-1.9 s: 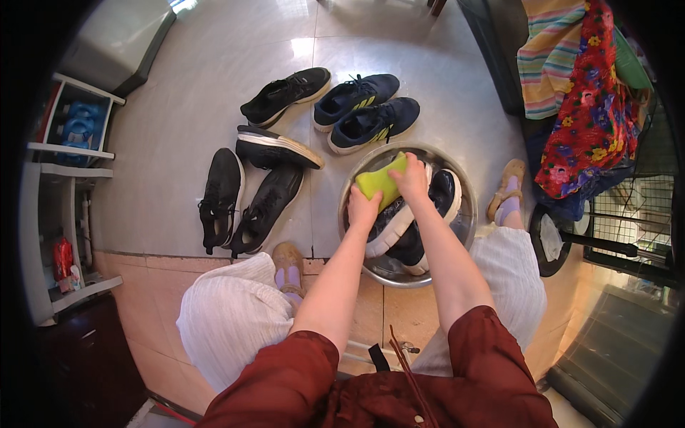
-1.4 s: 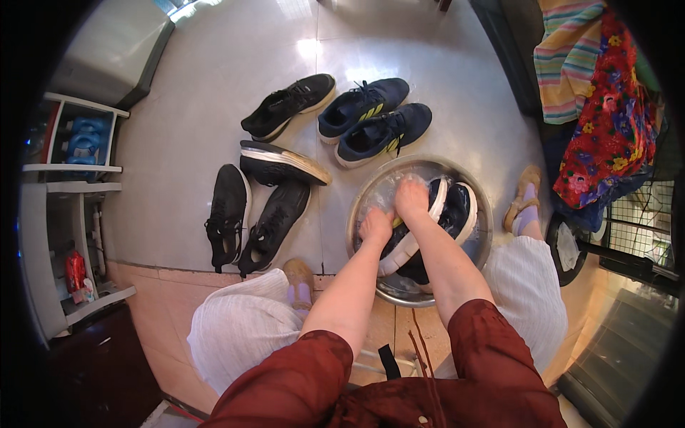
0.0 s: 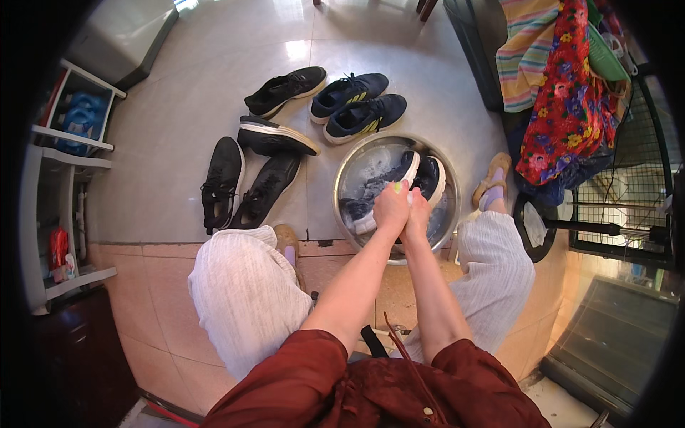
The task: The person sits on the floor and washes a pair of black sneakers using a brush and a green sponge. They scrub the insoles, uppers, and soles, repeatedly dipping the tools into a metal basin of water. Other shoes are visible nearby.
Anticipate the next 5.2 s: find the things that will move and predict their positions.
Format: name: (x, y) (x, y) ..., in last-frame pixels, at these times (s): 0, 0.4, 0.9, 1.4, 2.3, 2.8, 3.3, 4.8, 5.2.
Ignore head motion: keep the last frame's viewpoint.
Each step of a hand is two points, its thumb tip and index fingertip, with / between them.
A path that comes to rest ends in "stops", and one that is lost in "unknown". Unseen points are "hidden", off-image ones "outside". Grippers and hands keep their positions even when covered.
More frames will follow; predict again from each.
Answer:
green sponge: (398, 188) (387, 180) (362, 181) (366, 178) (444, 180) (448, 174) (455, 178) hidden hidden
left hand: (406, 182)/(398, 189) (362, 160)/(362, 166) (370, 186)/(350, 190) (365, 180)/(354, 168) (459, 169)/(429, 147) (449, 157)/(451, 133) (478, 185)/(475, 157) (480, 161)/(476, 159) (476, 154)/(470, 153)
right hand: (416, 187)/(404, 189) (402, 165)/(413, 153) (374, 171)/(386, 154) (380, 166)/(383, 155) (466, 160)/(441, 158) (453, 162)/(440, 154) (438, 193)/(436, 158) (425, 192)/(435, 185) (417, 171)/(421, 165)

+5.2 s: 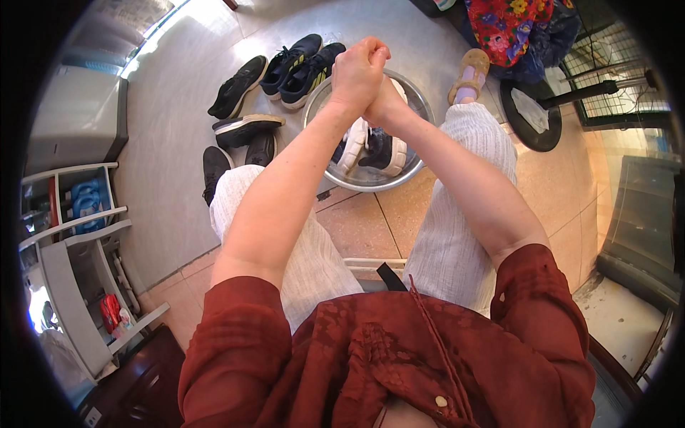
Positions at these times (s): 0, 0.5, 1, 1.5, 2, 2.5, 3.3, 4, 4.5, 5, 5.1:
green sponge: hidden hidden (354, 98) (379, 91) (355, 58) (133, 132) hidden hidden hidden hidden hidden
left hand: (381, 50)/(381, 53) (358, 55)/(361, 59) (342, 49)/(362, 62) (377, 93)/(364, 66) (350, 57)/(346, 43) (120, 140)/(124, 131) (130, 102)/(128, 98) (294, 78)/(298, 71) (283, 134)/(282, 126) (330, 143)/(326, 141) (332, 139)/(328, 141)
right hand: (344, 93)/(348, 87) (352, 101)/(357, 96) (349, 118)/(348, 105) (376, 84)/(370, 93) (397, 56)/(375, 66) (395, 81)/(387, 83) (416, 83)/(415, 87) (389, 111)/(390, 113) (413, 114)/(413, 113) (411, 137)/(411, 135) (411, 137)/(410, 133)

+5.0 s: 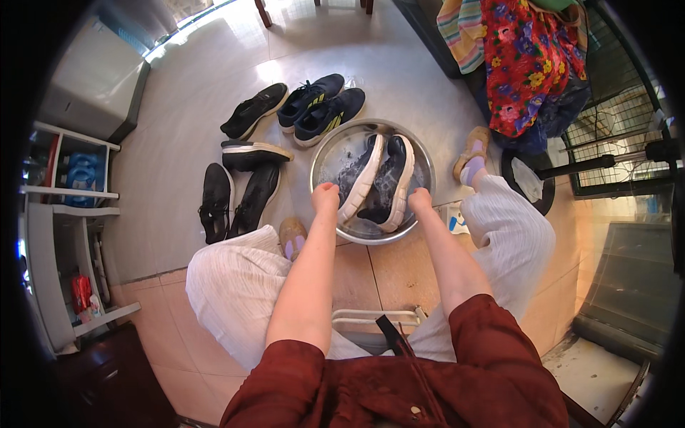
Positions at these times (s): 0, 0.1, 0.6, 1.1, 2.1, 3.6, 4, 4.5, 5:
dark sneaker with white ridged sole: (360, 177) (360, 177) (362, 176) (361, 177) (364, 160) (382, 176) (369, 179) (360, 178) (371, 171)
dark sneaker with white ridged sole: (392, 183) (392, 183) (395, 181) (398, 179) (387, 205) stops
wooden scrub brush: hidden hidden hidden hidden (379, 152) (410, 190) (389, 179) (370, 188) (386, 152)
left hand: (336, 188)/(333, 185) (339, 185)/(334, 185) (350, 184)/(338, 194) (343, 177)/(347, 177) (365, 180)/(362, 163) (366, 181)/(367, 176) (356, 174)/(363, 172) (353, 173)/(361, 168) (371, 176)/(368, 165)
right hand: (413, 196)/(412, 194) (412, 196)/(412, 191) (405, 190)/(397, 190) (416, 180)/(409, 186) (386, 170)/(382, 152) (407, 192)/(411, 186) (392, 200)/(395, 182) (380, 201)/(381, 182) (393, 172)/(393, 153)

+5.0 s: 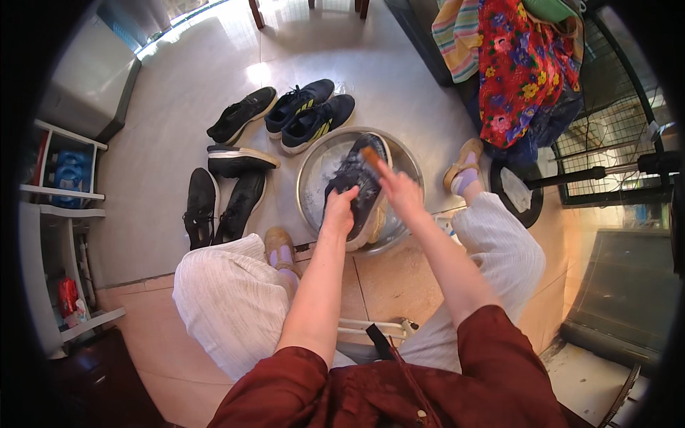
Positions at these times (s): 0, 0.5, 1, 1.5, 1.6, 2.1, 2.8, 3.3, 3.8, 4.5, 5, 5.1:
dark sneaker with white ridged sole: (359, 184) (362, 192) (364, 188) (371, 184) (370, 185) (356, 185) (356, 187) (348, 190) (356, 188) (345, 200) (350, 201) (345, 205)
wooden scrub brush: (374, 162) (399, 192) (364, 199) (388, 165) (387, 166) (390, 167) (383, 179) (365, 183) (375, 167) (400, 169) (391, 160) (360, 179)
left hand: (357, 186)/(355, 175) (328, 178)/(350, 176) (345, 185)/(356, 178) (362, 190)/(363, 183) (361, 188)/(362, 180) (353, 204)/(351, 185) (351, 180)/(360, 178) (345, 177)/(357, 175) (345, 178)/(359, 174) (366, 203)/(361, 221) (376, 206)/(365, 223) (375, 208)/(364, 226)
right hand: (380, 182)/(381, 163) (389, 211)/(401, 193) (379, 214)/(378, 195) (391, 191)/(390, 172) (385, 193)/(385, 173) (393, 187)/(397, 172) (385, 201)/(390, 185) (372, 201)/(371, 183) (383, 191)/(385, 174) (400, 184)/(403, 171) (386, 186)/(385, 166) (377, 192)/(374, 173)

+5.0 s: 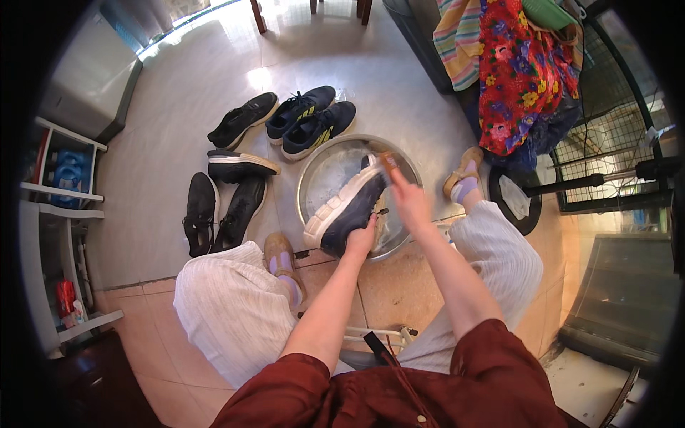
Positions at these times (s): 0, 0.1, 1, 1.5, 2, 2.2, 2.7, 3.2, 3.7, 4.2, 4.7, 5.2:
dark sneaker with white ridged sole: (348, 209) (343, 212) (342, 211) (342, 204) (353, 204) (338, 205) (352, 206) (348, 202) (344, 206) (336, 201) (343, 205) (338, 206)
wooden scrub brush: (390, 168) (358, 187) (367, 185) (334, 199) (359, 193) (336, 194) (381, 174) (395, 179) (384, 191) (358, 200) (387, 180) (387, 211)
left hand: (374, 213)/(363, 230) (373, 215)/(362, 233) (372, 215)/(361, 231) (369, 219)/(365, 212) (379, 216)/(375, 209) (369, 214)/(368, 210) (376, 215)/(365, 220) (347, 200)/(347, 205) (327, 197)/(331, 195) (322, 200)/(329, 194) (311, 193)/(321, 191) (350, 232)/(338, 213)
right hand: (384, 193)/(383, 174) (375, 200)/(373, 181) (382, 204)/(380, 184) (356, 216)/(346, 199) (387, 212)/(377, 193) (367, 215)/(356, 196) (393, 199)/(391, 180) (395, 190)/(398, 178) (383, 210)/(389, 197) (364, 221)/(366, 204) (388, 193)/(392, 181) (388, 230)/(389, 218)

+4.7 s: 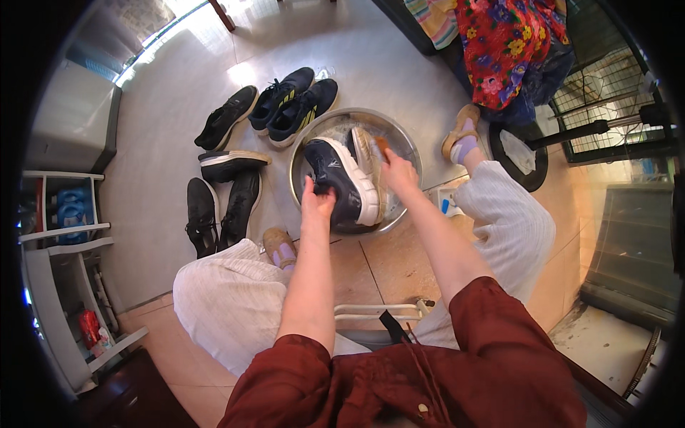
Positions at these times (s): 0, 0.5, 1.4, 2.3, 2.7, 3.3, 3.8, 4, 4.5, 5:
dark sneaker with white ridged sole: (341, 182) (335, 184) (334, 160) (329, 172) (299, 174) (305, 176) (309, 204) (314, 204) (350, 184) (350, 180)
wooden scrub brush: (382, 150) (386, 189) (348, 157) (358, 147) (329, 159) (346, 158) (357, 176) (398, 167) (412, 189) (412, 189)
left hand: (306, 176)/(316, 172) (351, 208)/(337, 191) (333, 152)/(343, 146) (312, 172)/(327, 160) (306, 179)/(291, 175) (304, 172)/(280, 153) (302, 195)/(288, 183) (307, 206)/(299, 188) (325, 175)/(312, 170) (310, 166)/(309, 172)
right hand: (385, 163)/(388, 150) (389, 202)/(389, 189) (361, 174)/(361, 145) (359, 160)/(364, 141) (331, 177)/(332, 155) (325, 184)/(328, 161) (340, 191)/(342, 175) (376, 180)/(383, 165) (406, 186)/(406, 181) (442, 199)/(446, 201)

